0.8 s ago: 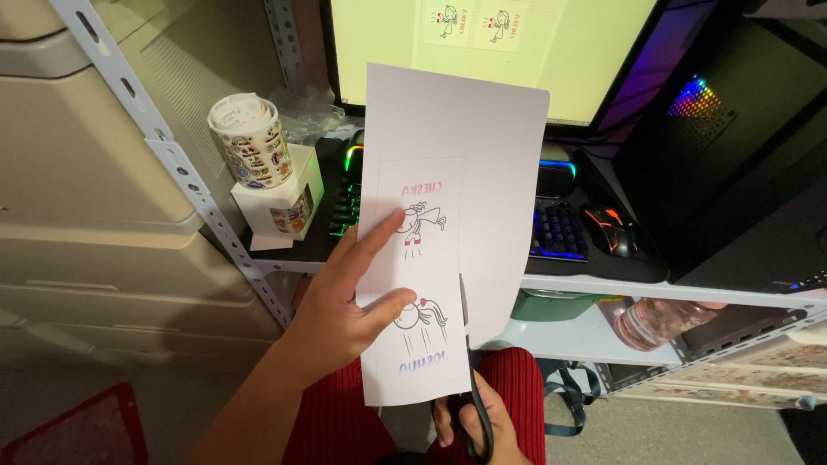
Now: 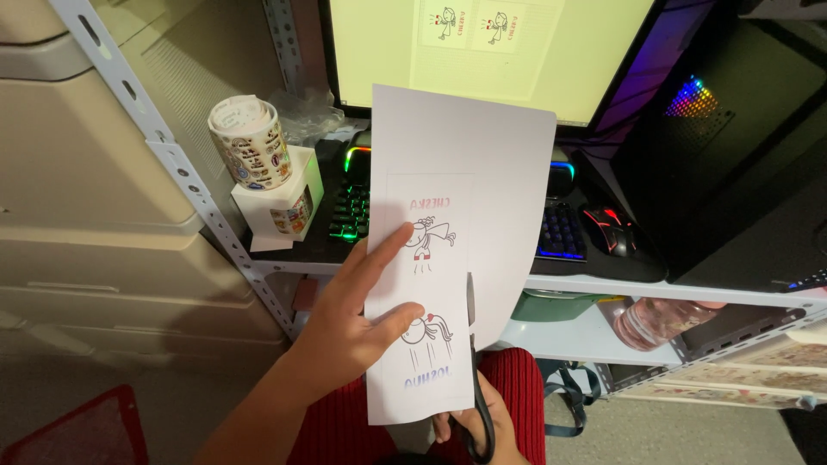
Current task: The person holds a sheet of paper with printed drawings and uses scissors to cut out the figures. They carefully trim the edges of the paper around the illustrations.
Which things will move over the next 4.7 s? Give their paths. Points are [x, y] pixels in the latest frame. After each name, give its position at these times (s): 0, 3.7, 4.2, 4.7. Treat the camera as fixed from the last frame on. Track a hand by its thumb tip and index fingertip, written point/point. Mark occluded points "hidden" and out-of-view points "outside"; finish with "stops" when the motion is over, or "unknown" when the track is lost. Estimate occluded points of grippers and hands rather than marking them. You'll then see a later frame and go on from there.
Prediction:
white paper with printed drawings: [439, 274] [451, 290] [451, 292] [438, 301]
left hand: [416, 308]/[412, 231] [424, 329]/[428, 248] [426, 330]/[430, 249] [428, 311]/[423, 240]

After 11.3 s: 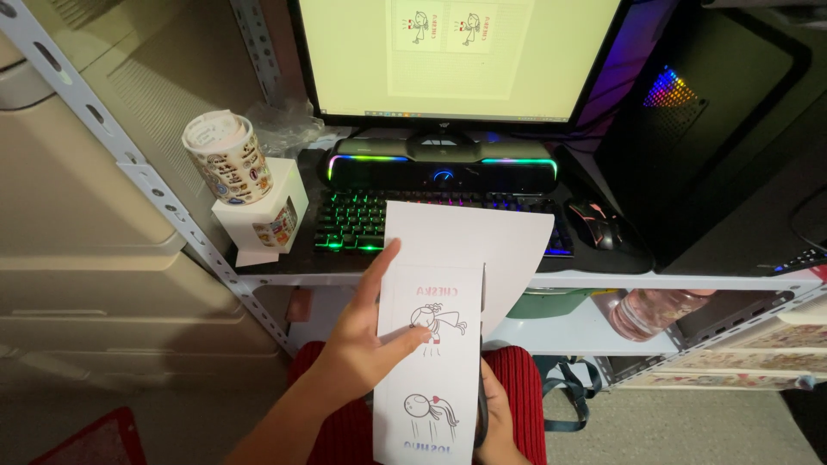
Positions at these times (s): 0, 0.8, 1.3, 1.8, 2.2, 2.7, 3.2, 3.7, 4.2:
white paper with printed drawings: [437, 338] [395, 341] [434, 267] [413, 252] [399, 245] [378, 268] [387, 286] [391, 289] [380, 294]
black-handled scissors: hidden [586, 254] [658, 241] [631, 291] [464, 396] [477, 368] [463, 383] [487, 364] [485, 355]
left hand: [423, 332]/[399, 247] [399, 323]/[435, 235] [435, 414]/[449, 357] [421, 277]/[420, 264] [406, 272]/[408, 267] [406, 292]/[411, 288] [414, 299]/[414, 293] [413, 303]/[425, 306] [412, 311]/[423, 311]

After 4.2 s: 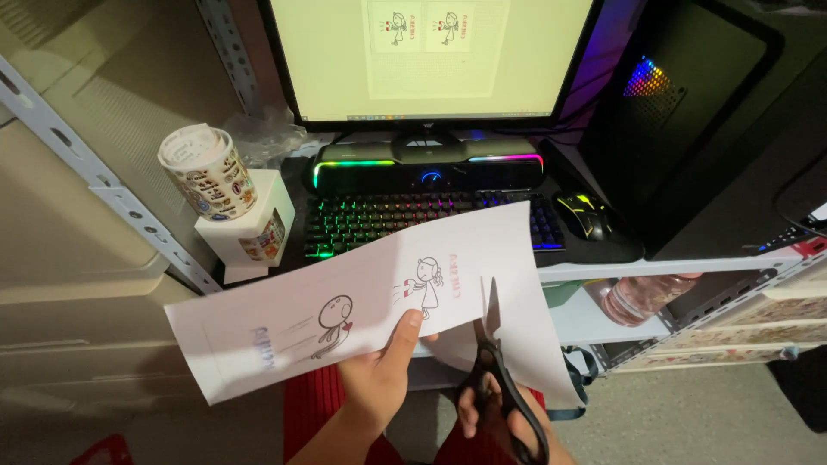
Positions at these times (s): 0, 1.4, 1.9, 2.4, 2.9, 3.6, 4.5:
right hand: [507, 399]/[473, 388] [516, 400]/[470, 352] [514, 404]/[471, 377] [513, 404]/[467, 366] [511, 402]/[467, 360] [510, 401]/[461, 398] [509, 401]/[461, 405]

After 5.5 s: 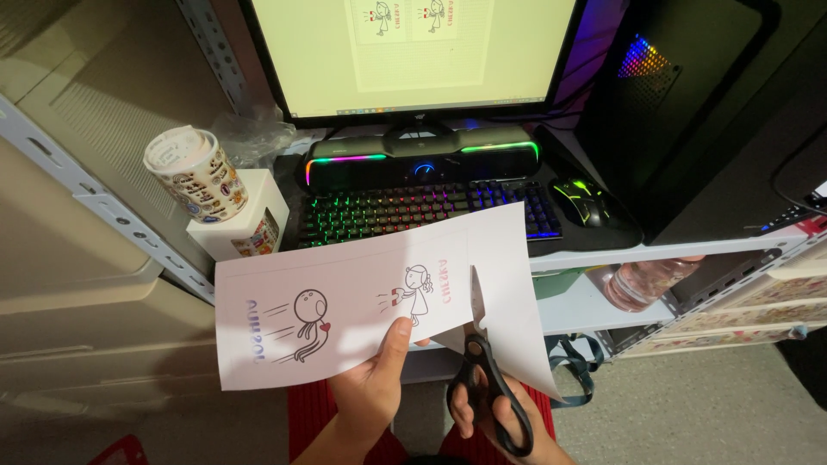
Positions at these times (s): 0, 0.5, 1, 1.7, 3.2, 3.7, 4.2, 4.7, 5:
left hand: [407, 324]/[401, 306] [405, 322]/[410, 315] [406, 322]/[403, 306] [405, 324]/[409, 319] [408, 325]/[415, 325] [407, 325]/[406, 316] [411, 330]/[417, 327] [414, 329]/[422, 333] [415, 328]/[420, 324]
right hand: [500, 397]/[458, 401] [498, 398]/[456, 402] [498, 399]/[456, 404] [494, 398]/[458, 405] [490, 397]/[460, 406] [489, 400]/[471, 403] [493, 398]/[456, 364] [489, 396]/[472, 403] [490, 397]/[472, 399]

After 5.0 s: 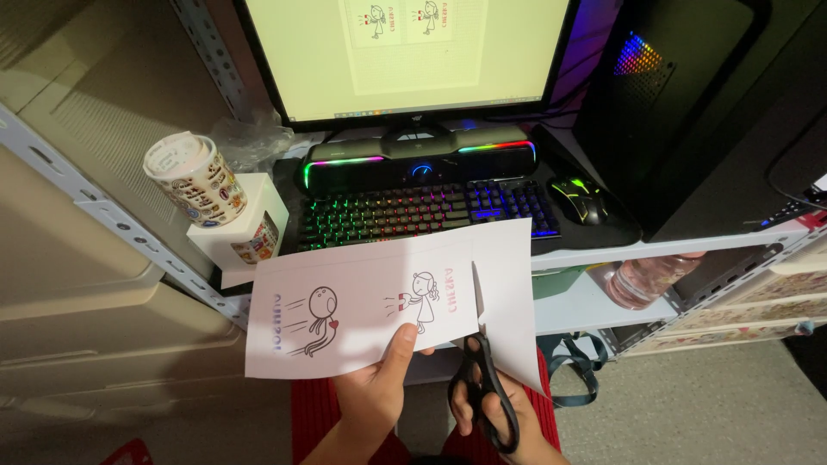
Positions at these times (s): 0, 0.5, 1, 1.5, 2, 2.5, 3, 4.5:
white paper with printed drawings: [386, 307] [390, 310] [389, 310] [391, 315] [391, 315] [393, 316] [394, 315] [375, 221]
black-handled scissors: [479, 349] [484, 349] [483, 349] [486, 348] [487, 349] [490, 349] [491, 347] [444, 410]
left hand: [411, 328]/[417, 324] [414, 331]/[425, 335] [414, 332]/[425, 342] [416, 336]/[428, 346] [417, 337]/[427, 346] [421, 339]/[432, 350] [422, 337]/[436, 353] [384, 305]/[372, 244]
right hand: [487, 395]/[471, 397] [490, 391]/[463, 389] [487, 393]/[462, 392] [488, 386]/[472, 394] [486, 389]/[472, 398] [490, 384]/[470, 395] [488, 381]/[471, 391] [452, 458]/[450, 447]

